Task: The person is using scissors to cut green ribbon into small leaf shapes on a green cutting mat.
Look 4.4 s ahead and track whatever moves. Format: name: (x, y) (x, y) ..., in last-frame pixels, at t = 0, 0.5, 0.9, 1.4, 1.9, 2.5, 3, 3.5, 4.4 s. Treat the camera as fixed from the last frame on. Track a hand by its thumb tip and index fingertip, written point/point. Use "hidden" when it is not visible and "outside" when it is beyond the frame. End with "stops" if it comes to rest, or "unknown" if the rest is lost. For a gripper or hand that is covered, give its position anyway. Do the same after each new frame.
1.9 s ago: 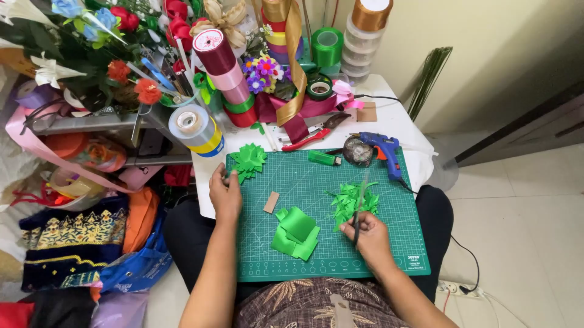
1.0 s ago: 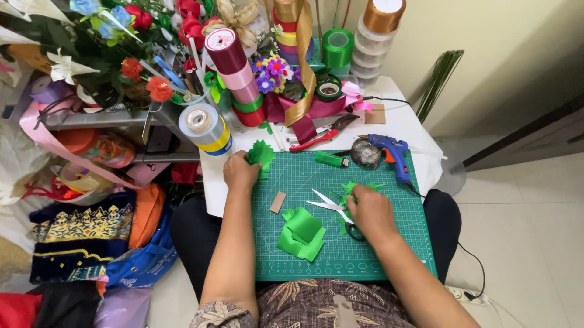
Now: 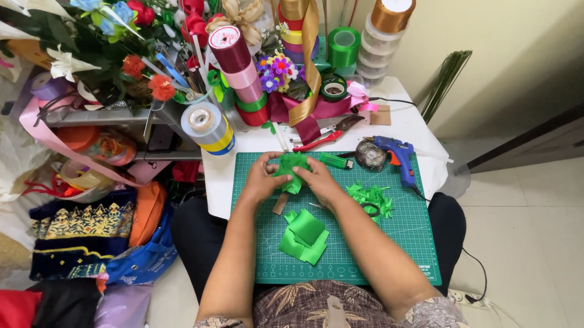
bunch of green ribbon leaves: (292, 169) (299, 166) (314, 163) (296, 180) (308, 172) (320, 170) (321, 167) (329, 160) (313, 171)
small green ribbon leaf: (268, 127) (268, 127) (268, 127) (268, 127) (268, 127) (268, 125) (272, 135) (302, 170) hidden
left hand: (293, 179)/(284, 155) (295, 170)/(280, 142) (267, 182)/(255, 174) (290, 175)/(285, 170) (274, 148)/(277, 156) (279, 142)/(275, 128) (271, 140)/(262, 135) (297, 174)/(296, 181) (299, 179)/(299, 183)
right hand: (291, 168)/(290, 161) (301, 170)/(302, 162) (312, 168)/(311, 160) (296, 181)/(297, 171) (311, 174)/(313, 167) (317, 172)/(319, 166) (320, 169)/(321, 162) (331, 166)/(334, 167) (312, 174)/(313, 165)

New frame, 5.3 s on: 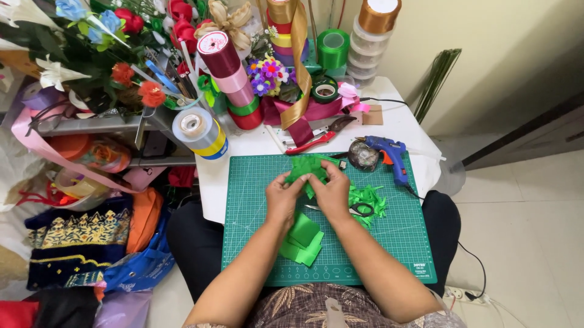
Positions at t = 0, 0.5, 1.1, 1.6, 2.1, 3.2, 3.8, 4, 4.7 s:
bunch of green ribbon leaves: (308, 170) (257, 133) (258, 135) (253, 141) stops
left hand: (308, 175)/(300, 170) (253, 134)/(246, 125) (251, 135)/(248, 130) (275, 153)/(271, 145) (276, 158)/(272, 159) (267, 166)/(261, 146) (232, 175)/(228, 161) (232, 185)/(226, 174) (297, 234)/(292, 214)
right hand: (308, 177)/(314, 161) (319, 187)/(322, 172) (330, 191)/(332, 179) (331, 192)/(332, 179) (333, 196)/(334, 184) (309, 158)/(304, 162) (525, 268)/(545, 259) (490, 243)/(529, 228) (359, 236)/(366, 214)

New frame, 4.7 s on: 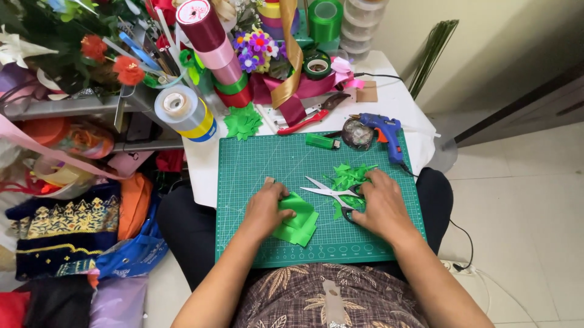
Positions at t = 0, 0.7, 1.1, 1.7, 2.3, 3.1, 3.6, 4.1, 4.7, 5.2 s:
black-handled scissors: (335, 194) (322, 211) (317, 211) (321, 220) stops
green ribbon piece: (296, 210) (291, 207) (285, 203) (309, 179) (308, 185) (312, 192) (313, 194) (313, 195) (313, 200) (310, 200)
left hand: (292, 216)/(286, 196) (285, 213)/(280, 188) (276, 198)/(268, 174) (294, 184)/(275, 162) (307, 193)/(302, 176) (311, 194)/(305, 181) (311, 196)/(305, 185) (312, 197)/(306, 185) (307, 201)/(308, 194) (307, 202)/(307, 198)
right hand: (354, 215)/(362, 194) (328, 233)/(347, 219) (322, 221)/(324, 207) (315, 184)/(318, 181) (314, 192)/(316, 191) (315, 193)/(316, 186) (316, 193)/(315, 190) (318, 194)/(316, 190) (317, 197)/(318, 185) (318, 206)/(313, 199)

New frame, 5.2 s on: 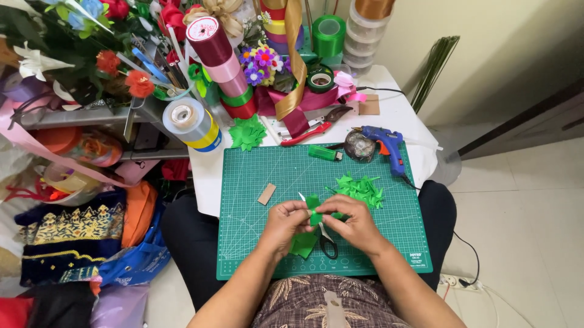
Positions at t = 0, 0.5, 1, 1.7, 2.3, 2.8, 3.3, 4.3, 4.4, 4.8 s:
black-handled scissors: (324, 233) (324, 233) (324, 233) (324, 233) (324, 233) (324, 233) (323, 223) (321, 221) (323, 222) (330, 226)
green ribbon piece: (314, 210) (315, 208) (317, 206) (313, 202) (312, 203) (304, 218) (292, 201) (317, 201) (315, 201) (306, 196)
left hand: (310, 213)/(310, 208) (311, 211)/(311, 206) (312, 208)/(314, 204) (310, 202)/(309, 200) (309, 202)/(309, 203) (311, 236)/(310, 226) (293, 202)/(290, 199) (317, 200)/(311, 198) (315, 199)/(309, 198) (306, 196)/(300, 195)
right hand: (321, 217)/(316, 209) (318, 213)/(319, 213) (318, 207)/(319, 209) (317, 209)/(320, 198) (313, 211)/(318, 215) (315, 235)/(318, 235) (331, 249)/(345, 226) (311, 233)/(311, 229) (312, 232)/(313, 229) (327, 234)/(319, 234)

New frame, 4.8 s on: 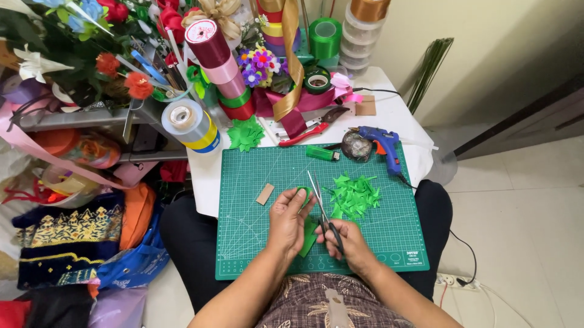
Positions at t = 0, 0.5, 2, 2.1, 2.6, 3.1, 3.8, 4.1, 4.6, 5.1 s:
black-handled scissors: (324, 216) (328, 215) (331, 207) (346, 196) (358, 177) (350, 178) (358, 175) (358, 178) (356, 179) (346, 183)
green ribbon piece: (303, 194) (311, 197) (310, 196) (311, 197) (320, 203) (321, 208) (328, 208) (322, 202) (326, 208) (325, 211)
left hand: (303, 194)/(297, 193) (310, 197)/(306, 194) (310, 196)/(306, 194) (312, 195)/(310, 194) (326, 207)/(318, 195) (331, 213)/(321, 195) (327, 213)/(321, 200) (316, 206)/(319, 207) (317, 208)/(320, 200) (325, 213)/(315, 191)
right hand: (325, 232)/(317, 232) (322, 234)/(319, 232) (323, 225)/(322, 226) (325, 219)/(327, 213) (332, 201)/(338, 196) (327, 204)/(332, 197) (330, 200)/(338, 194) (331, 198)/(335, 197) (329, 203)/(338, 199) (326, 209)/(335, 201)

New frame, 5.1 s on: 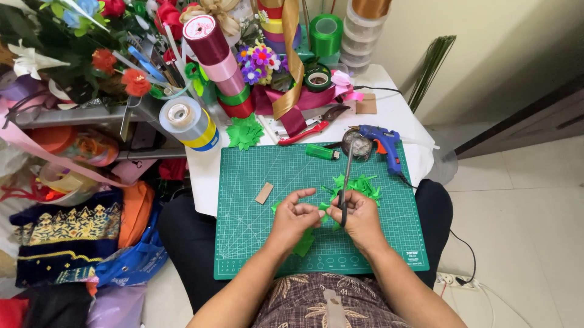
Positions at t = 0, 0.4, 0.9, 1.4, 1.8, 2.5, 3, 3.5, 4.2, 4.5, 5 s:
black-handled scissors: (346, 185) (334, 199) (324, 213) (324, 211) (324, 211) (324, 213) (321, 213) (327, 214) (331, 217) stops
green ribbon piece: (324, 211) (309, 188) (311, 178) (313, 181) (311, 181) (308, 184) (307, 189) (317, 196) stops
left hand: (324, 213)/(314, 191) (307, 190)/(291, 171) (310, 181)/(287, 166) (313, 184)/(289, 168) (311, 183)/(287, 168) (308, 184)/(292, 167) (305, 183)/(287, 166) (318, 193)/(298, 168) (318, 196)/(304, 163) (316, 199)/(310, 166) (317, 195)/(309, 166)
right hand: (325, 210)/(334, 202) (322, 219)/(326, 216) (312, 233)/(315, 226) (313, 230)/(318, 227) (314, 229)/(320, 229) (316, 234)/(324, 233) (314, 236)/(322, 234) (317, 235)/(324, 230) (325, 240)/(336, 240) (326, 242)/(338, 243) (328, 234)/(337, 241)

